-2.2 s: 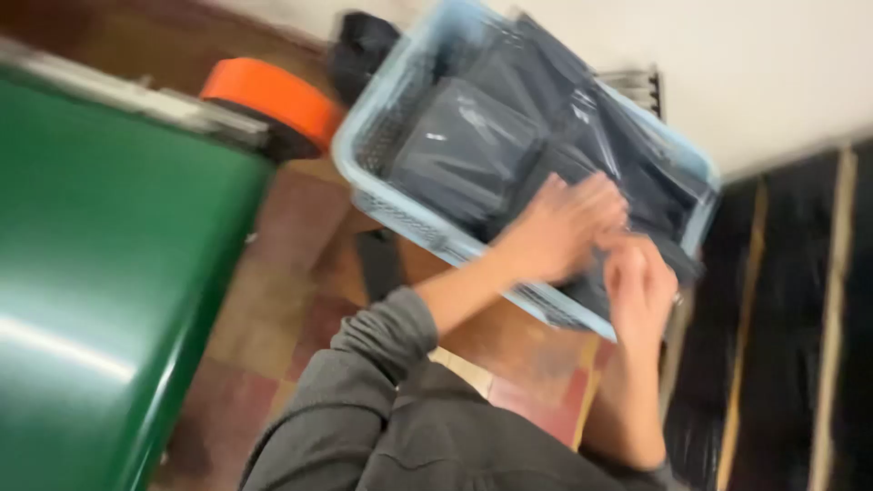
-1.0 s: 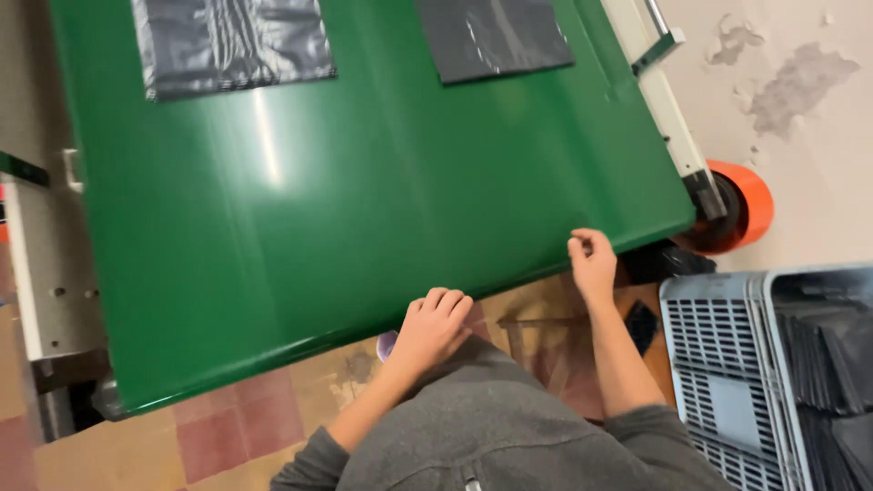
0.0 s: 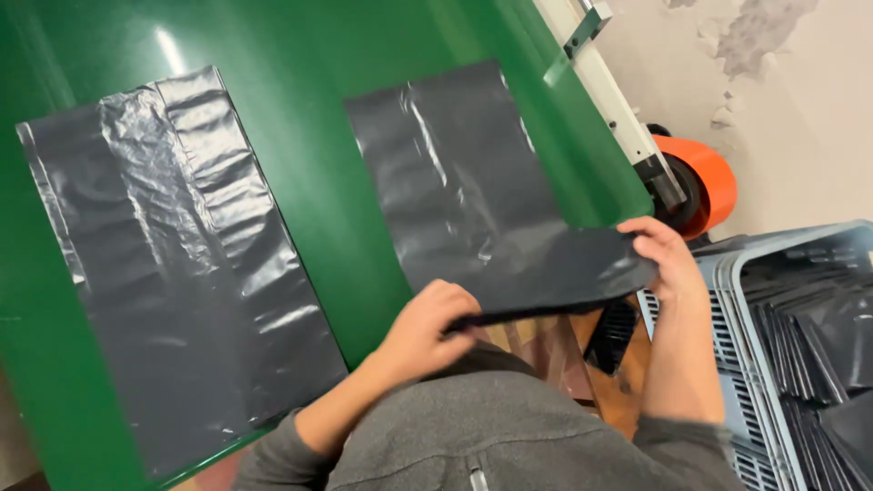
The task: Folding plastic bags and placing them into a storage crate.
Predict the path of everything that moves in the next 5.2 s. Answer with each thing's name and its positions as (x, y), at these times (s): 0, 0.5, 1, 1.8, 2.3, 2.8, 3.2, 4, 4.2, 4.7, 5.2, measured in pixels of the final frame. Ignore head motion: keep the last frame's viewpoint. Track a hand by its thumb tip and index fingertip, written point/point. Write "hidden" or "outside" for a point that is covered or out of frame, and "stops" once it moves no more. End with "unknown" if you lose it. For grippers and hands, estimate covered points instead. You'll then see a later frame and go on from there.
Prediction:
black plastic bag: (477, 211) (447, 188) (450, 188) (471, 196) (477, 227) (482, 223) (499, 222) stops
black plastic bag: (180, 273) (180, 273) (180, 273) (180, 273) (180, 273) (180, 273) (180, 273) (152, 405) (184, 378) (222, 283) (187, 290)
left hand: (471, 343)/(473, 321) (364, 149)/(354, 145) (392, 171)/(370, 160) (421, 238)/(388, 212) (476, 245)/(464, 258) (460, 200)/(435, 204) (410, 316)/(381, 290) (239, 479)/(237, 458) (185, 411)/(187, 393) (138, 239)/(134, 232) (120, 272)/(183, 254)
right hand: (635, 242)/(628, 227) (493, 99)/(495, 114) (467, 113)/(460, 104) (549, 209)/(544, 204) (467, 296)/(457, 279) (508, 235)/(487, 234) (409, 343)/(399, 324) (366, 394)/(357, 392) (387, 314)/(383, 300) (271, 192)/(267, 174) (271, 225)/(256, 216)

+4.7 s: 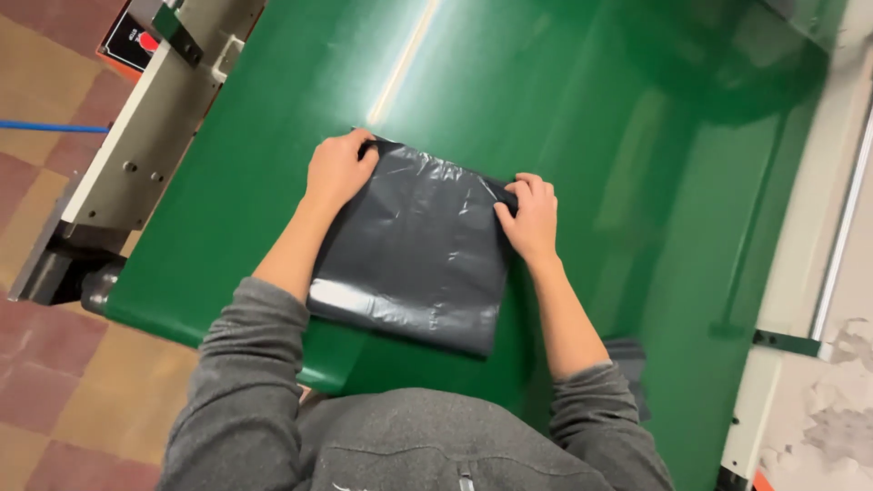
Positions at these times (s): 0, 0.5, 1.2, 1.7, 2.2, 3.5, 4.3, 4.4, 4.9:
black plastic bag: (629, 368) (629, 368) (629, 368) (629, 368) (629, 368) (626, 457) outside outside outside
black plastic bag: (416, 245) (416, 249) (397, 273) (395, 284) (425, 293) (629, 437) outside outside outside
left hand: (374, 146)/(372, 137) (350, 165)/(388, 186) (323, 299)/(323, 287) (382, 233)/(380, 267) (407, 267)/(401, 251) (667, 445)/(686, 440) outside outside outside
right hand: (497, 202)/(510, 188) (497, 238)/(500, 224) (434, 345)/(431, 321) (403, 330)/(400, 328) (431, 330)/(427, 322) outside outside outside outside

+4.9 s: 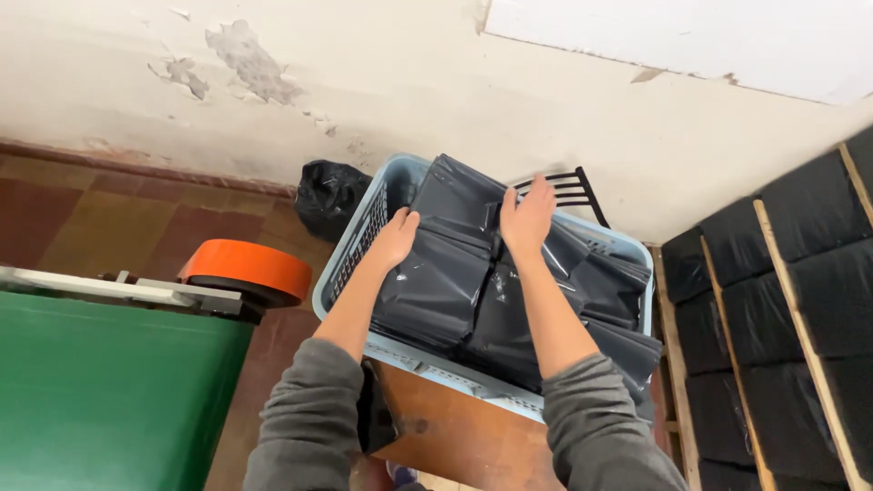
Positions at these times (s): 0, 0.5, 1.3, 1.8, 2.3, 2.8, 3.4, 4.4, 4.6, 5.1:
left hand: (414, 213)/(409, 210) (357, 303)/(348, 273) outside outside outside outside outside outside outside outside
right hand: (511, 190)/(536, 176) (407, 236)/(408, 192) outside outside outside outside outside outside outside outside

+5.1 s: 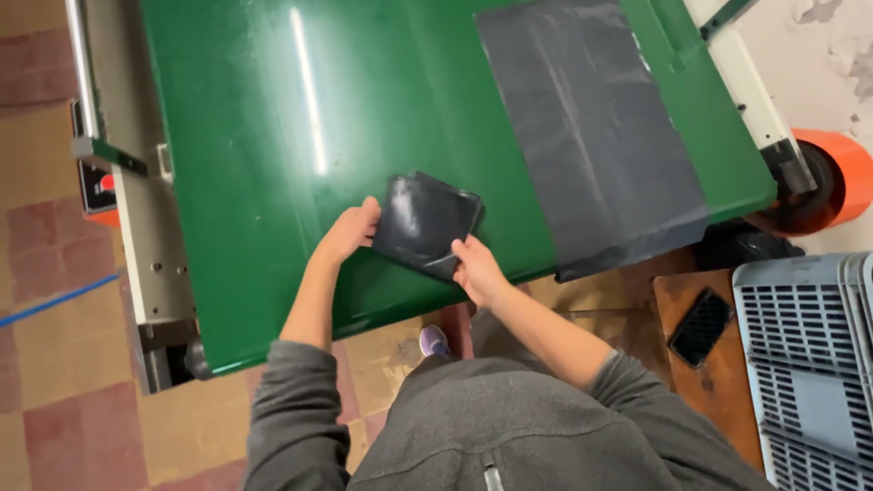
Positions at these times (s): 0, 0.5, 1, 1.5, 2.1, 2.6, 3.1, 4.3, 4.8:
black plastic bag: (426, 225) (465, 223) (490, 238) (490, 238) (490, 238) (490, 238) (490, 238) (490, 238) (498, 240)
black plastic bag: (591, 136) (591, 136) (607, 151) (621, 159) (593, 162) (606, 167) (617, 161) (693, 179) (494, 216)
left hand: (378, 203)/(393, 221) (469, 213)/(445, 193) (665, 273)/(677, 262) (601, 108)/(594, 110) (565, 101)/(542, 86) (517, 149)/(551, 147) (603, 210)/(604, 192) (696, 186)/(688, 172) (477, 203)/(456, 192)
right hand: (454, 240)/(442, 231) (555, 299)/(542, 296) (658, 291)/(656, 275) (731, 100)/(727, 74) (630, 78)/(629, 59) (713, 144)/(714, 133) (706, 169)/(700, 151) (710, 191)/(719, 164) (519, 230)/(519, 212)

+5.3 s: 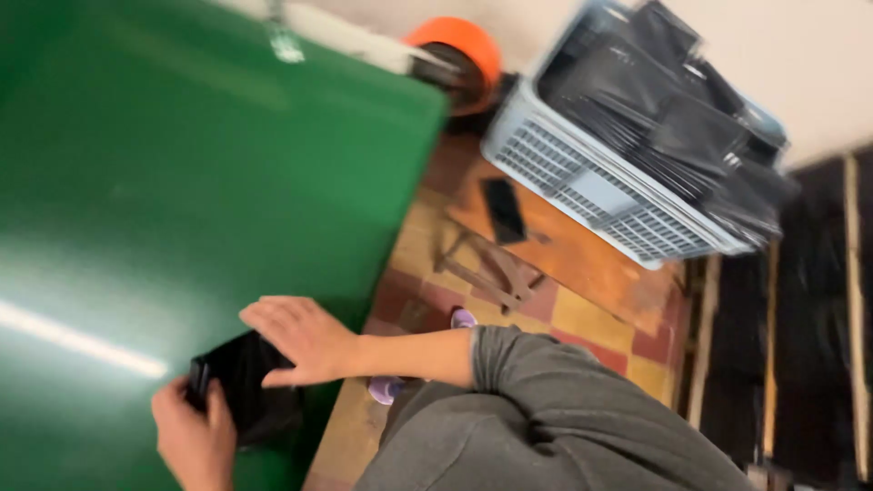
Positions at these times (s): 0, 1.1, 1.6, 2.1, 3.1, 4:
black plastic bag: (256, 398) (836, 168) (810, 171) hidden hidden hidden
black plastic bag: (248, 385) (841, 162) (813, 162) hidden hidden hidden
left hand: (216, 377)/(191, 377) (833, 214)/(851, 186) (691, 245)/(696, 222) (474, 397)/(448, 380) outside outside
right hand: (268, 377)/(251, 307) outside (796, 183)/(801, 135) (669, 239)/(671, 228) outside (72, 411)/(60, 403)

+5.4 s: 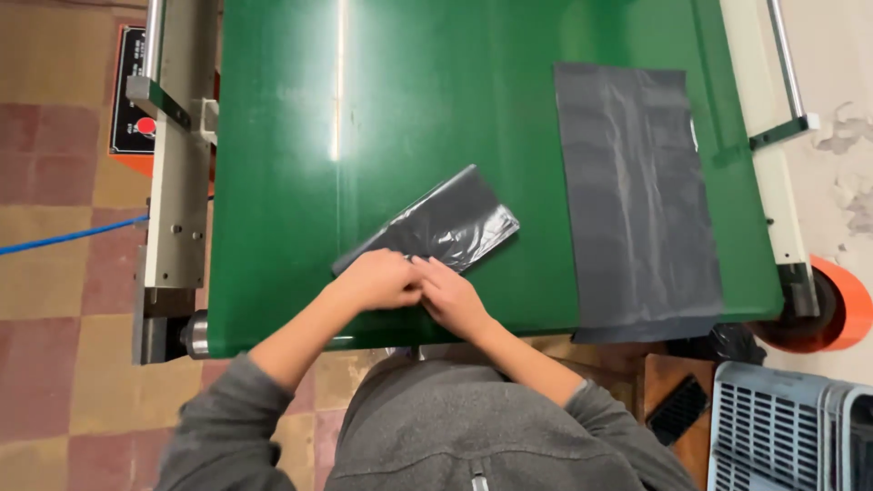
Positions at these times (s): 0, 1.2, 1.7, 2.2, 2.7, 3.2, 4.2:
black plastic bag: (436, 229) (275, 370) stops
black plastic bag: (636, 202) hidden hidden (580, 260) (487, 280) (483, 281) (499, 319)

